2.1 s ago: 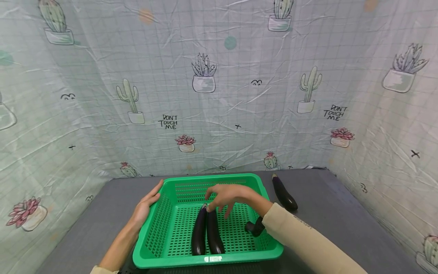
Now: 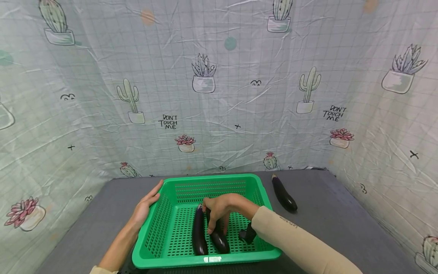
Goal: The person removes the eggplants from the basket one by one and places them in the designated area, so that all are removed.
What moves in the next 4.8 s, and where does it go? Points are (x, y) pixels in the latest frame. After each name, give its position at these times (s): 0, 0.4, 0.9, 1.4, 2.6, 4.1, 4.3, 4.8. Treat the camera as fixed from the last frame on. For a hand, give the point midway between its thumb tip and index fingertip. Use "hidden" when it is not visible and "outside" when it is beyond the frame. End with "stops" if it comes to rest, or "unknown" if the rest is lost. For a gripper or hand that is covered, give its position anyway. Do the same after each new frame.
dark purple eggplant: (216, 231) (214, 227) (213, 222) (212, 216) (216, 200) (227, 193) (228, 192) (230, 190)
right hand: (204, 224) (202, 219) (200, 214) (200, 208) (206, 189) (218, 184) (219, 183) (222, 181)

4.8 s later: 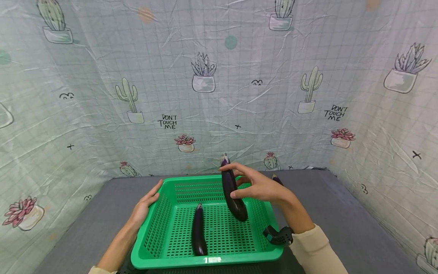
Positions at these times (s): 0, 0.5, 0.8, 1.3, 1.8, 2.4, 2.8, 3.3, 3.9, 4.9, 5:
dark purple eggplant: (231, 191) (234, 189) (236, 188) (238, 186) (241, 184) (243, 183) (246, 181) (249, 179) (251, 178) stops
right hand: (223, 182) (226, 180) (228, 179) (231, 176) (235, 175) (237, 174) (240, 172) (243, 170) (245, 170) (247, 170) unknown

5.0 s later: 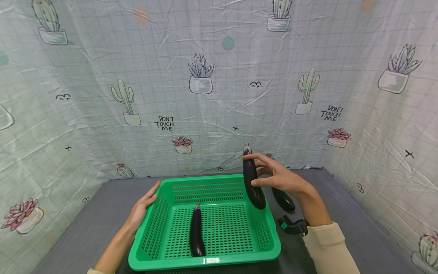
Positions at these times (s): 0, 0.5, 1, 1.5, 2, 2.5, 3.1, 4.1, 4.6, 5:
dark purple eggplant: (251, 179) (252, 178) (254, 177) (256, 177) (259, 176) (263, 174) (269, 172) (280, 171) (284, 170) (288, 170)

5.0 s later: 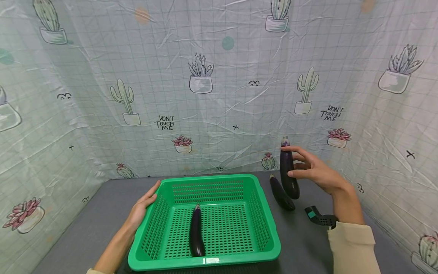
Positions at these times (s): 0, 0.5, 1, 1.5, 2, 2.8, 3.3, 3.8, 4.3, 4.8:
dark purple eggplant: (287, 170) (294, 171) (298, 172) (298, 175) (299, 178) (301, 181) (300, 181) (299, 182) stops
right hand: (283, 161) (289, 161) (293, 163) (294, 167) (294, 170) (295, 174) (294, 175) (293, 178) stops

